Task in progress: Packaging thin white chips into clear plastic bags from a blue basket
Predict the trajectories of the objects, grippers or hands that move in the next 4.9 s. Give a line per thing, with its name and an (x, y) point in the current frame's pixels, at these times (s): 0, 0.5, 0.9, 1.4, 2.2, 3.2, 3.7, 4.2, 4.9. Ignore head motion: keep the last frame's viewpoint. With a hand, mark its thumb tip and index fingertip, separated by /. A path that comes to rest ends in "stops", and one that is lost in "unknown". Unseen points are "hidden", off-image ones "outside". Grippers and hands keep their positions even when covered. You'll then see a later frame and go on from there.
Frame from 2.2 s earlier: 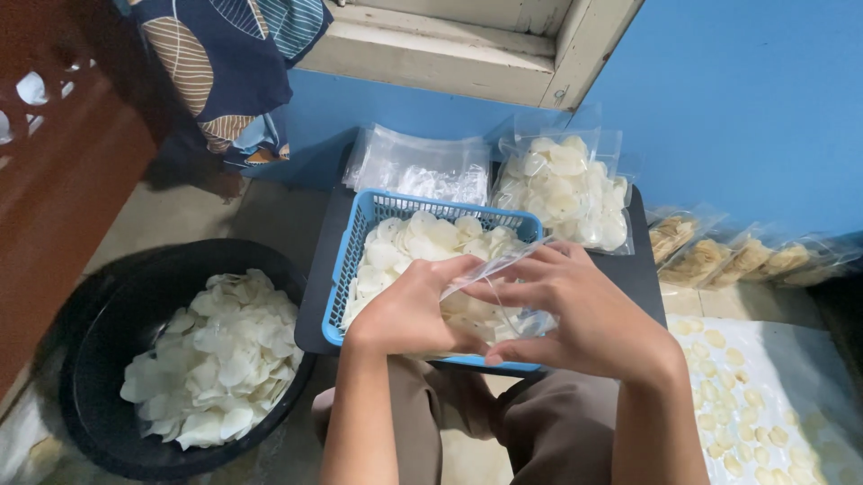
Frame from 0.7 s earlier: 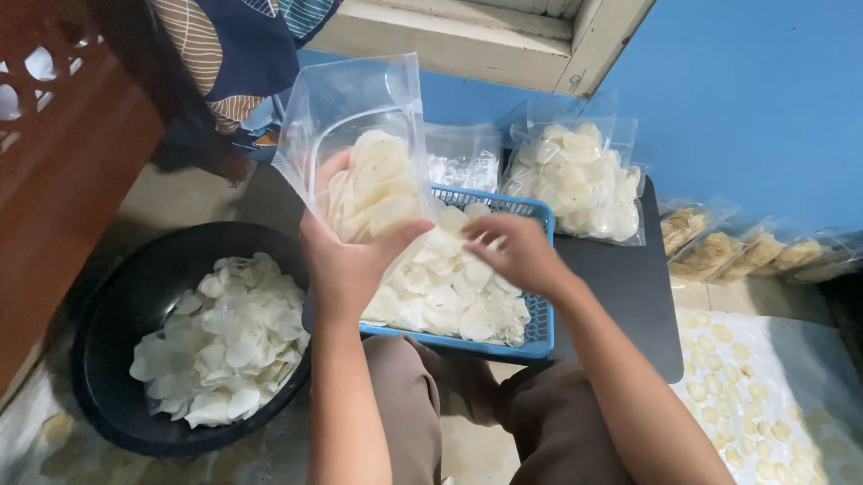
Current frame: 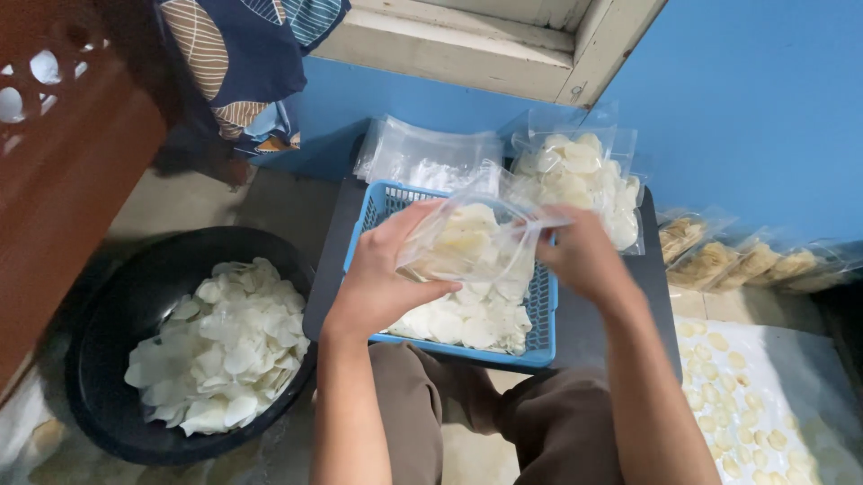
clear zip bag of chips: (469, 240) (500, 286) (495, 292) (480, 253) (479, 259) (501, 272) (491, 290) (488, 276) (478, 275)
white chip with dark spots: hidden hidden hidden hidden hidden hidden hidden (648, 201) (512, 277)
left hand: (461, 294)/(450, 209) (472, 334)/(507, 252) (475, 332)/(505, 261) (458, 305)/(457, 223) (472, 310)/(479, 219) (520, 344)/(512, 216) (489, 343)/(502, 242) (482, 329)/(507, 241) (492, 331)/(515, 237)
right hand: (525, 245)/(529, 239) (558, 296)/(546, 292) (530, 308)/(523, 307) (582, 259)/(584, 236) (518, 273)/(505, 214) (502, 283)/(515, 272) (513, 268)/(532, 275) (650, 232)/(668, 212) (543, 286)/(530, 271)

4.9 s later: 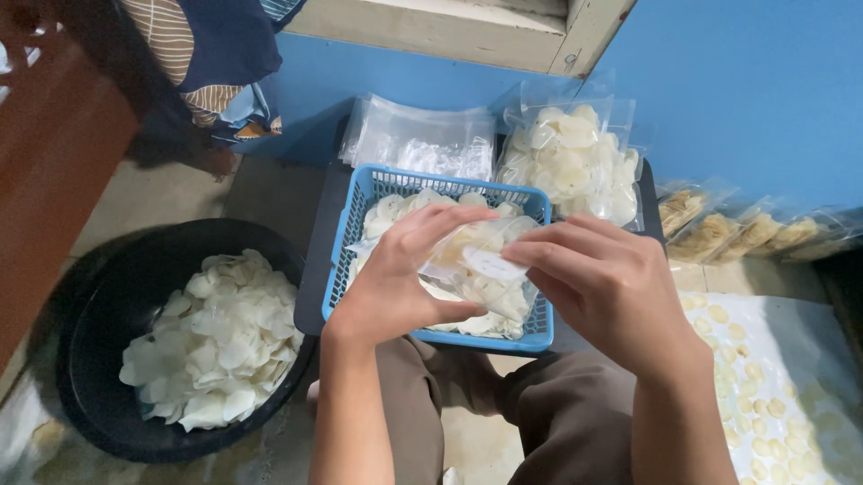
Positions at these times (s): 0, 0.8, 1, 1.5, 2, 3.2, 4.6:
clear zip bag of chips: (458, 261) (473, 258) (471, 261) (471, 260) (447, 246) (440, 228) (463, 257)
left hand: (477, 319)/(496, 219) (486, 316)/(507, 221) (476, 313)/(499, 223) (480, 307)/(504, 222) (464, 300)/(471, 214) (453, 286)/(452, 183) (459, 307)/(488, 221)
right hand: (527, 270)/(513, 256) (511, 269)/(510, 272) (535, 269)/(534, 253) (511, 274)/(515, 281) (484, 270)/(467, 256) (572, 187)/(577, 175) (507, 280)/(497, 263)

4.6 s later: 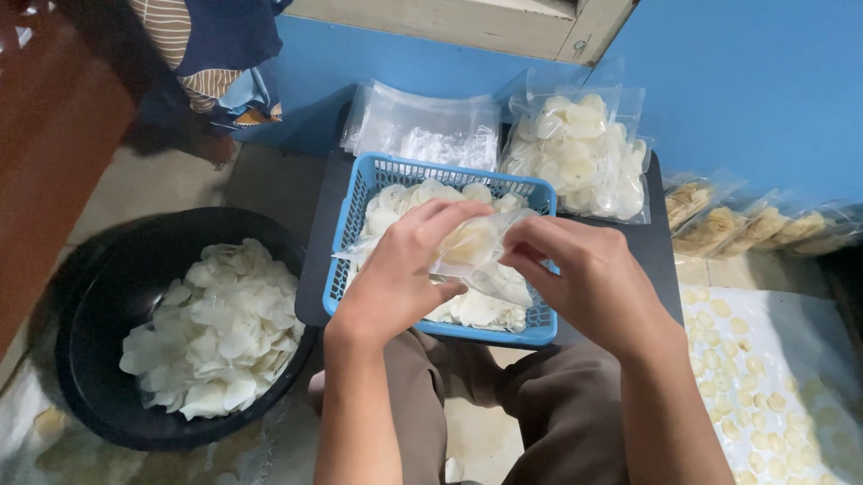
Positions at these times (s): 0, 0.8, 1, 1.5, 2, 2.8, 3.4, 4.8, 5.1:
clear zip bag of chips: (469, 251) (466, 268) (467, 273) (460, 268) (453, 274) (468, 278) (469, 278) (457, 243) (470, 238)
left hand: (464, 302)/(496, 214) (459, 316)/(493, 228) (451, 315)/(488, 237) (451, 312)/(486, 233) (454, 309)/(487, 236) (462, 322)/(489, 244) (469, 324)/(491, 243) (460, 303)/(436, 193) (467, 299)/(464, 192)
right hand: (514, 275)/(505, 257) (510, 286)/(517, 280) (507, 309)/(515, 303) (494, 292)/(506, 288) (468, 295)/(496, 305) (495, 295)/(513, 311) (477, 296)/(494, 307) (494, 268)/(495, 259) (606, 169)/(591, 175)

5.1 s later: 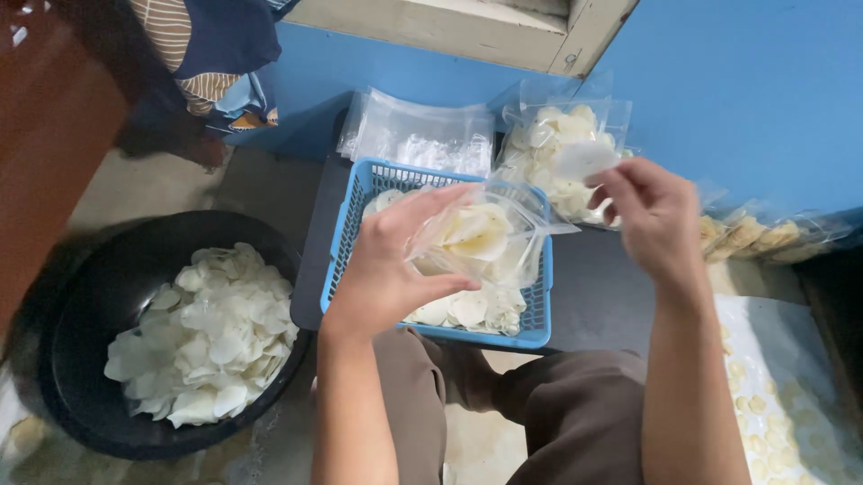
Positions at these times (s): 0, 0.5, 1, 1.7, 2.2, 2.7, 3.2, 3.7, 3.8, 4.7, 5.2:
clear zip bag of chips: (479, 237) (493, 247) (509, 246) (499, 251) (436, 212) (456, 218) (471, 240) (490, 265) (485, 268) (484, 275) (497, 276)
thin white chip: (584, 160) (564, 247) (508, 241) hidden hidden hidden hidden hidden hidden hidden hidden
thin white chip: hidden hidden hidden hidden hidden hidden (561, 219) (505, 272) hidden hidden hidden
left hand: (474, 296)/(475, 192) (490, 309)/(506, 200) (517, 272)/(538, 192) (506, 274)/(514, 206) (444, 251)/(413, 169) (469, 273)/(440, 170) (470, 295)/(462, 204) (488, 324)/(504, 224) (491, 324)/(513, 230) (480, 327)/(503, 239) (500, 324)/(514, 240)
right hand: (604, 174)/(590, 180) (598, 260)/(624, 237) (530, 245)/(525, 228) (492, 263)/(490, 243) (456, 274)/(458, 262) (470, 290)/(472, 251) (574, 233)/(576, 208) (527, 282)/(521, 264) (525, 285)/(514, 276) (516, 302)/(505, 287) (527, 270)/(524, 262)

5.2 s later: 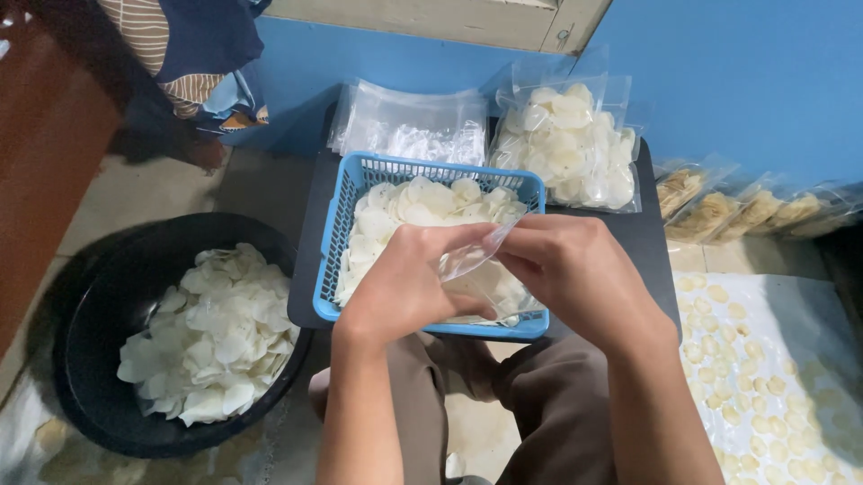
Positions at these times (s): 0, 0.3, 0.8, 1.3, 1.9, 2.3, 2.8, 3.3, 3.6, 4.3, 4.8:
clear zip bag of chips: (480, 272) (479, 275) (473, 273) (467, 276) (476, 287) (469, 289) (470, 276) (504, 235) (500, 252) (494, 259) (502, 255)
left hand: (486, 321)/(497, 234) (478, 325)/(491, 237) (475, 326)/(487, 237) (472, 324)/(474, 237) (461, 335)/(483, 246) (471, 345)/(493, 249) (486, 318)/(487, 235) (529, 301)/(509, 187) (532, 279)/(506, 201) (544, 252)/(495, 218) (540, 259)/(522, 223)
right hand: (511, 265)/(506, 257) (502, 276)/(499, 268) (505, 262)/(509, 261) (493, 258)/(493, 275) (522, 294)/(513, 286) (505, 319)/(481, 306) (504, 277)/(492, 264) (507, 275)/(533, 164) (505, 277)/(527, 188) (510, 237)/(528, 206) (515, 244)/(533, 195)

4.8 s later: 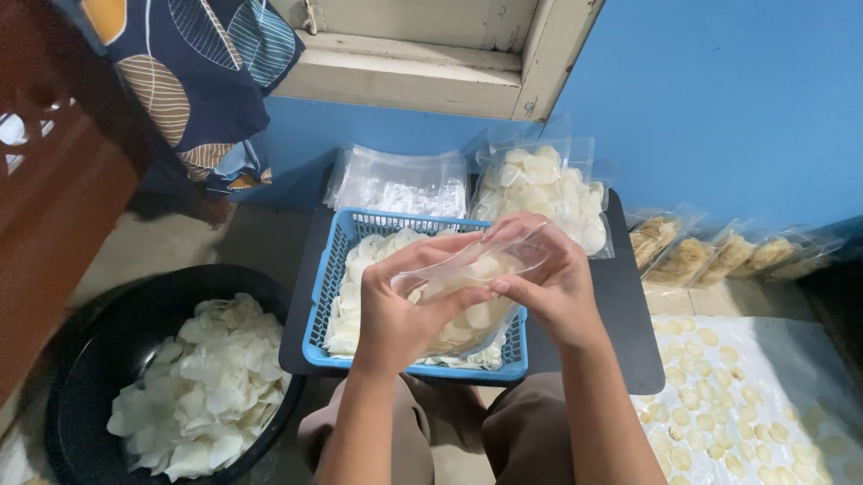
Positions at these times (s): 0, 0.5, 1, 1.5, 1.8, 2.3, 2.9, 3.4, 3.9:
clear zip bag of chips: (467, 294) (466, 301) (460, 299) (453, 287) (449, 279) (454, 283) (451, 285) (452, 290) (457, 288)
left hand: (498, 296)/(481, 266) (495, 295)/(476, 261) (479, 276)/(465, 250) (456, 250)/(439, 240) (454, 252)/(432, 237) (459, 258)/(438, 241) (455, 259)/(434, 241) (469, 273)/(447, 248) (474, 267)/(459, 254)
right hand: (478, 284)/(494, 241) (481, 280)/(491, 240) (484, 261)/(494, 241) (503, 244)/(502, 225) (508, 238)/(509, 233) (488, 255)/(491, 244) (485, 254)/(486, 240) (477, 259)/(483, 259) (472, 267)/(482, 267)

